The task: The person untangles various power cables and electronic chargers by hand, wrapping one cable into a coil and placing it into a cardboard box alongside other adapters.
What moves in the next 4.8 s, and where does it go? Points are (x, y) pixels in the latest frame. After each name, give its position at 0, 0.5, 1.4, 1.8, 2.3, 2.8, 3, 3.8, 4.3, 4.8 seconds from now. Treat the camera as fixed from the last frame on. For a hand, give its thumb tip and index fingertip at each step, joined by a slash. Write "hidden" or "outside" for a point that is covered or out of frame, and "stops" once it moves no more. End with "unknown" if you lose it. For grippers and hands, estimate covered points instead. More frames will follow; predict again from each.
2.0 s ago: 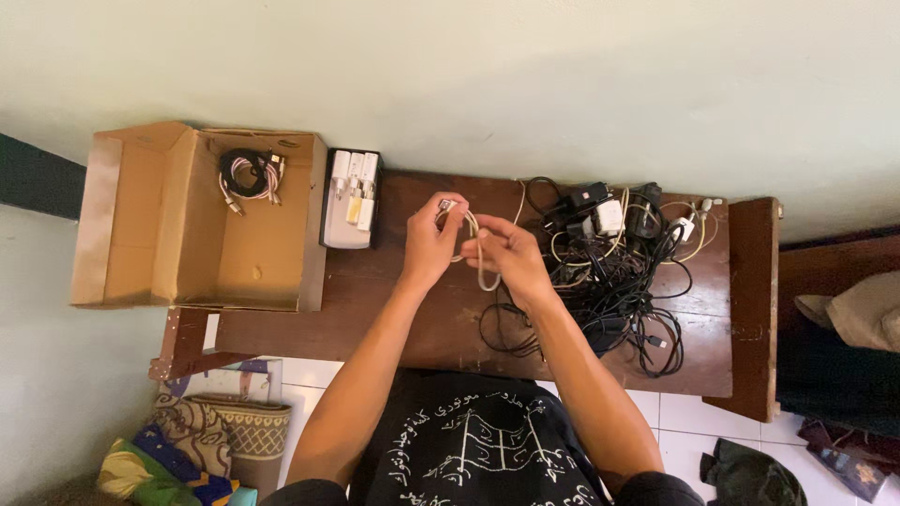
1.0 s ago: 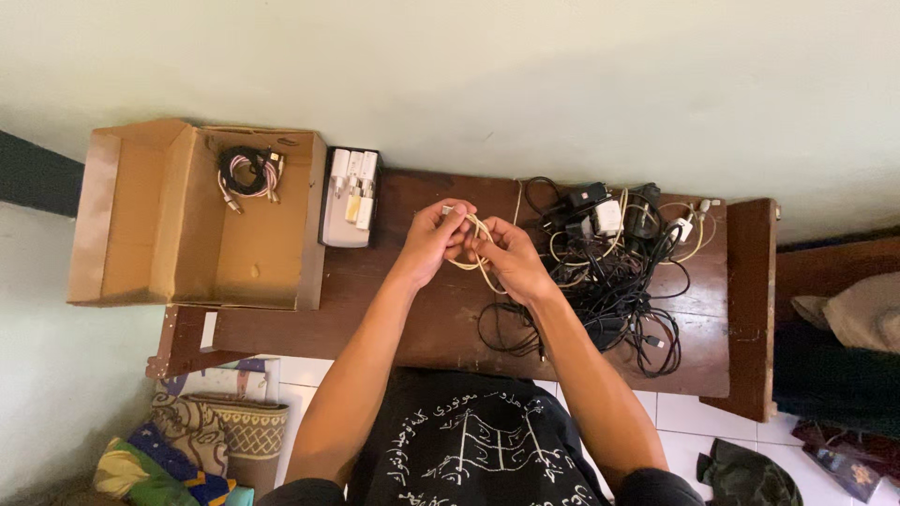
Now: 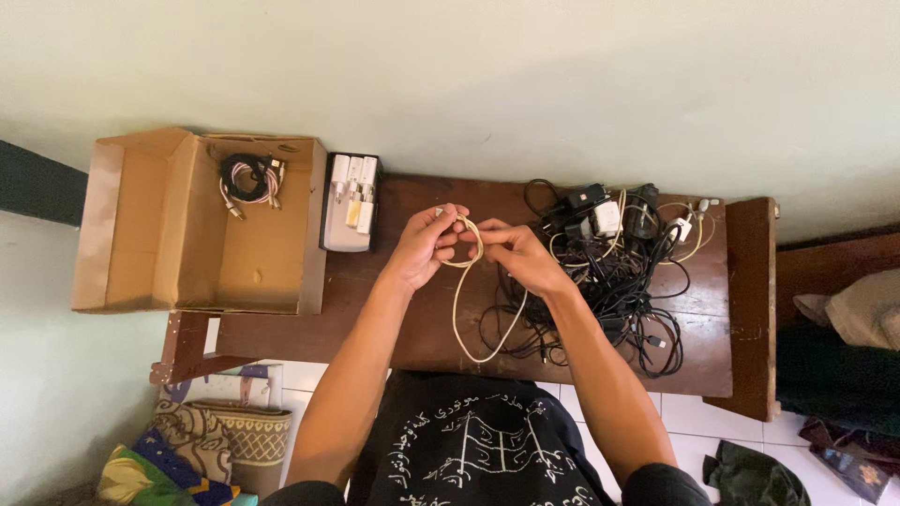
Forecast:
off-white USB cable: (471, 259) (468, 254) (461, 234) (437, 219) (458, 242) (430, 225) (444, 235) (458, 222) (457, 219) (471, 238)
left hand: (450, 208)/(463, 215) (457, 209)/(469, 213) (428, 195)/(441, 195) (403, 180)/(416, 178) (449, 206)/(453, 206) (414, 189)/(421, 193) (433, 198)/(439, 201) (422, 178)/(434, 181) (418, 180)/(432, 183) (451, 198)/(464, 204)
right hand: (484, 250)/(461, 237) (488, 235)/(488, 228) (483, 243)/(475, 253) (489, 255)/(479, 257) (471, 250)/(473, 241) (509, 248)/(510, 243) (503, 247)/(503, 242) (486, 236)/(482, 243) (515, 250)/(527, 245) (489, 233)/(482, 239)

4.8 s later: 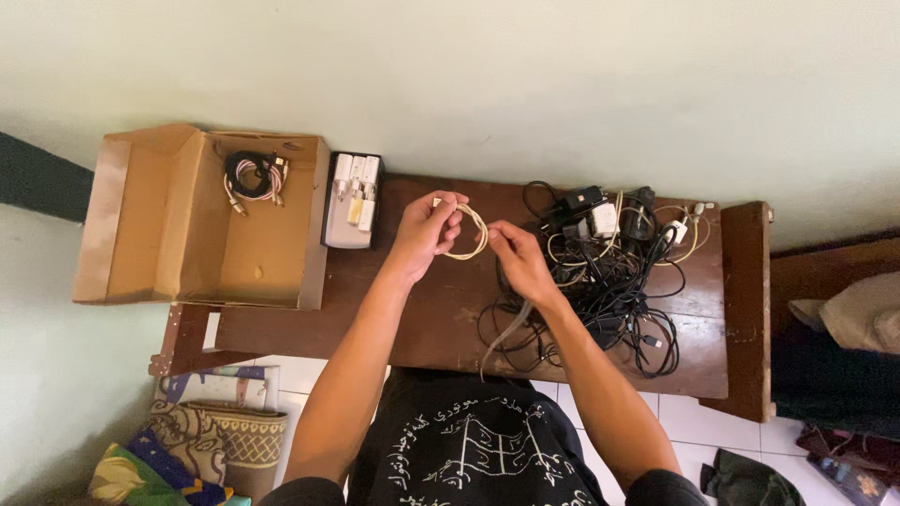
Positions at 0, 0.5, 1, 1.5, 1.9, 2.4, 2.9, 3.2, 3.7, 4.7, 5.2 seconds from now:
left hand: (452, 196)/(465, 203) (469, 210)/(471, 210) (473, 222)/(470, 232) (460, 210)/(462, 226) (443, 194)/(451, 208) (468, 204)/(474, 212) (455, 187)/(469, 197) (454, 191)/(467, 201) (481, 207)/(484, 217) (479, 217)/(486, 232) (482, 227)/(485, 242)
right hand: (489, 232)/(482, 238) (488, 231)/(488, 231) (491, 222)/(491, 221) (503, 209)/(498, 212) (499, 220)/(486, 212) (491, 219)/(492, 205) (487, 224)/(490, 202) (489, 219)/(490, 212) (491, 214)/(500, 207) (495, 226)/(491, 214) (521, 205)/(524, 201)

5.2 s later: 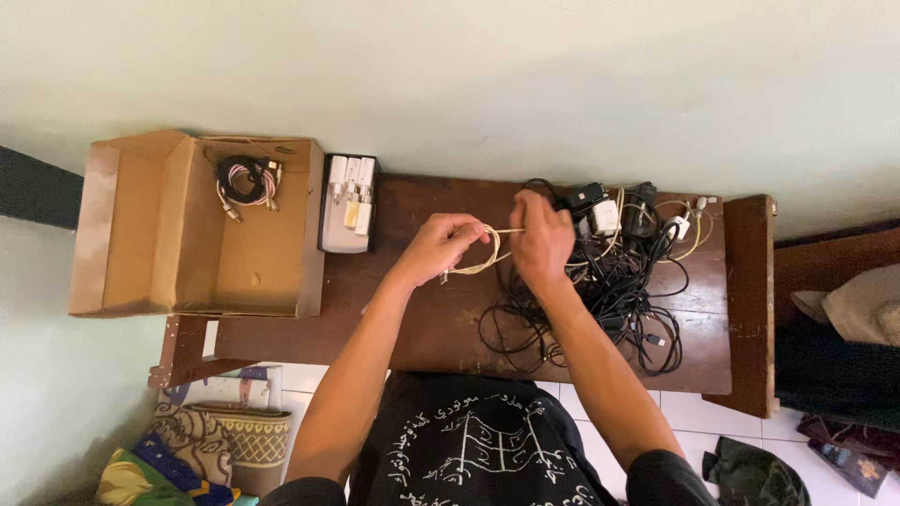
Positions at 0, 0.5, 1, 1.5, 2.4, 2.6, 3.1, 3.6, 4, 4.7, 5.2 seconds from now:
off-white USB cable: (480, 250) (470, 239) (467, 238) (462, 241) (472, 232) (472, 240) (466, 246) (474, 256) (479, 262) (469, 251) (472, 255)
left hand: (479, 227)/(482, 242) (458, 208)/(464, 226) (449, 207)/(456, 227) (453, 210)/(457, 231) (454, 207)/(464, 228) (451, 210)/(464, 231) (471, 224)/(469, 238) (480, 246)/(477, 240) (482, 246)/(482, 241) (467, 223)/(475, 228) (478, 226)/(483, 236)
right hand: (519, 203)/(521, 199) (517, 216)/(527, 220) (553, 210)/(552, 224) (497, 240)/(509, 205) (496, 228)/(489, 211) (489, 232)/(477, 221) (478, 240)/(483, 233) (482, 252)/(489, 253) (502, 254)/(487, 260) (492, 249)/(476, 242) (493, 240)/(491, 236)

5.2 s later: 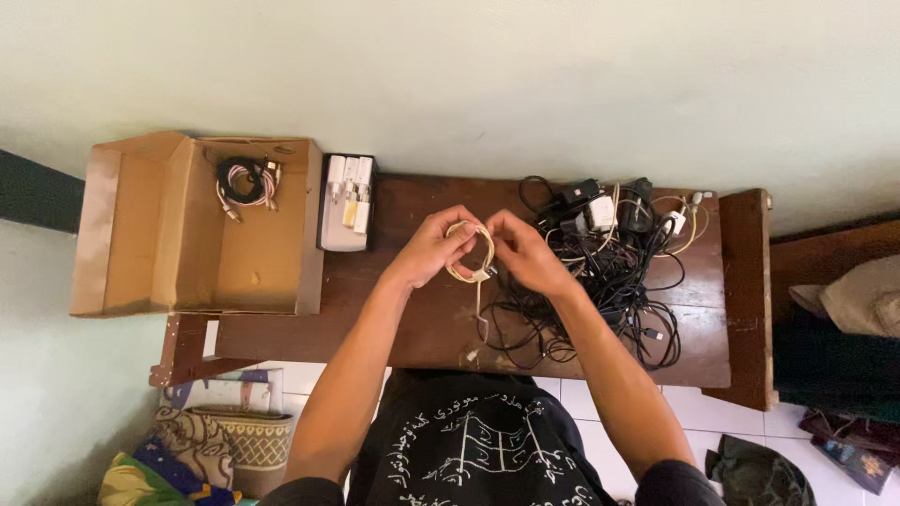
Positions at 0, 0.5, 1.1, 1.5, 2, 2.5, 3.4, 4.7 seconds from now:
off-white USB cable: (471, 254) (474, 254) (471, 246) (452, 224) (474, 242) (471, 232) (469, 228) (463, 234)
left hand: (476, 225)/(482, 235) (477, 224)/(484, 231) (466, 209)/(476, 216) (426, 191)/(437, 191) (473, 218)/(482, 217) (469, 208)/(477, 207) (457, 195)/(464, 208) (455, 202)/(468, 200)
right hand: (491, 239)/(490, 235) (491, 231)/(486, 228) (495, 231)/(505, 200) (469, 266)/(453, 276) (503, 227)/(506, 211) (499, 229)/(512, 204) (517, 218)/(503, 209) (489, 239)/(481, 252)

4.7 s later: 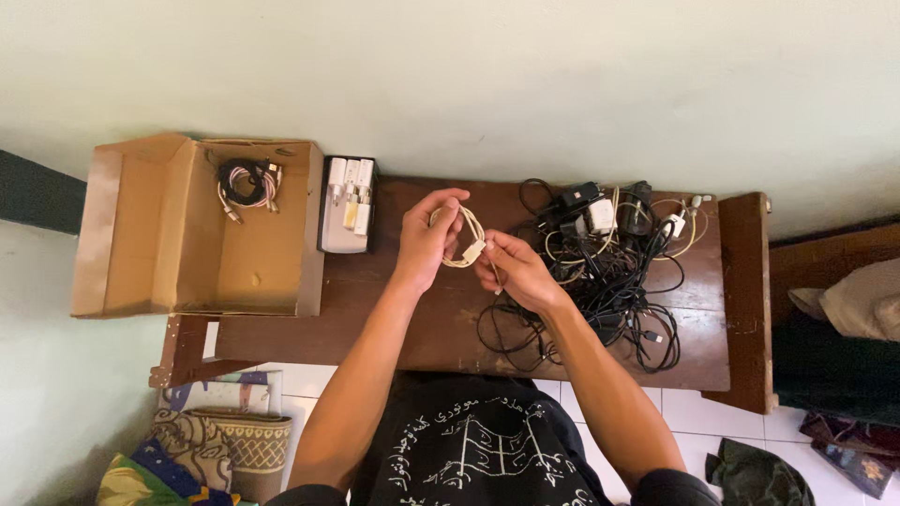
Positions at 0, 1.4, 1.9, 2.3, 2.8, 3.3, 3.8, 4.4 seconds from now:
off-white USB cable: (463, 236) (477, 230) (478, 227) (471, 227) (472, 232) (472, 234) (468, 237) (468, 246)
left hand: (455, 204)/(467, 202) (466, 215)/(473, 222) (492, 230)/(484, 212) (468, 206)/(469, 209) (456, 208)/(467, 215) (485, 228)/(476, 216) (476, 222)/(469, 210) (470, 219)/(470, 224)
right hand: (489, 242)/(481, 254) (498, 240)/(485, 228) (496, 232)/(493, 221) (492, 233)/(484, 213) (486, 228)/(490, 219) (485, 231)/(493, 231) (499, 235)/(485, 234) (487, 235)/(479, 229)

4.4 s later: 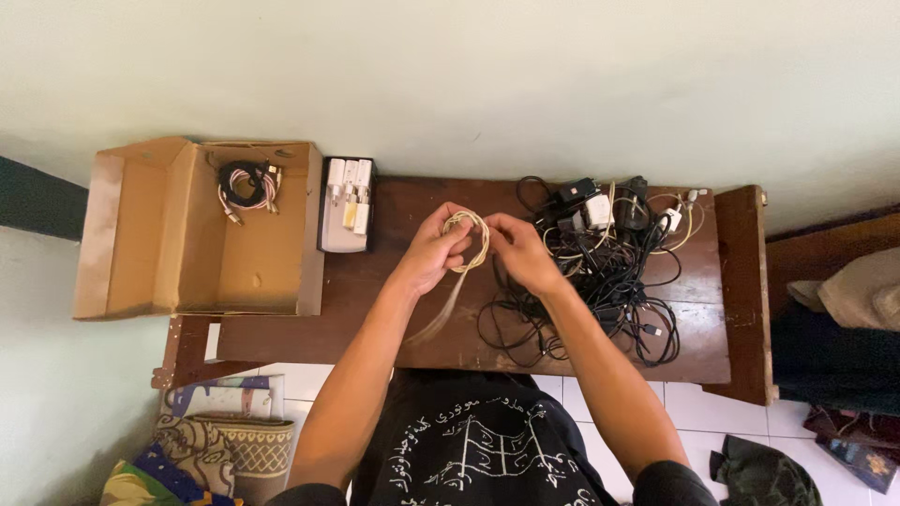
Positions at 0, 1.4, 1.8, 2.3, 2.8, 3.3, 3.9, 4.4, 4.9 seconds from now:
off-white USB cable: (465, 243) (466, 241) (451, 231) (467, 235) (450, 204) (444, 202) (471, 213) (448, 199) (420, 194)
left hand: (466, 216)/(466, 220) (465, 219)/(467, 224) (444, 209)/(449, 211) (460, 209)/(466, 235) (433, 189)/(443, 198) (413, 191)/(429, 196) (446, 195)/(463, 206) (423, 180)/(441, 189) (381, 172)/(403, 181)
right hand: (483, 232)/(476, 226) (510, 204)/(524, 208) (476, 237)/(474, 224) (485, 218)/(488, 214) (504, 218)/(498, 211) (500, 232)/(490, 233) (489, 216)/(489, 208) (496, 233)/(487, 227) (526, 254)/(520, 250)

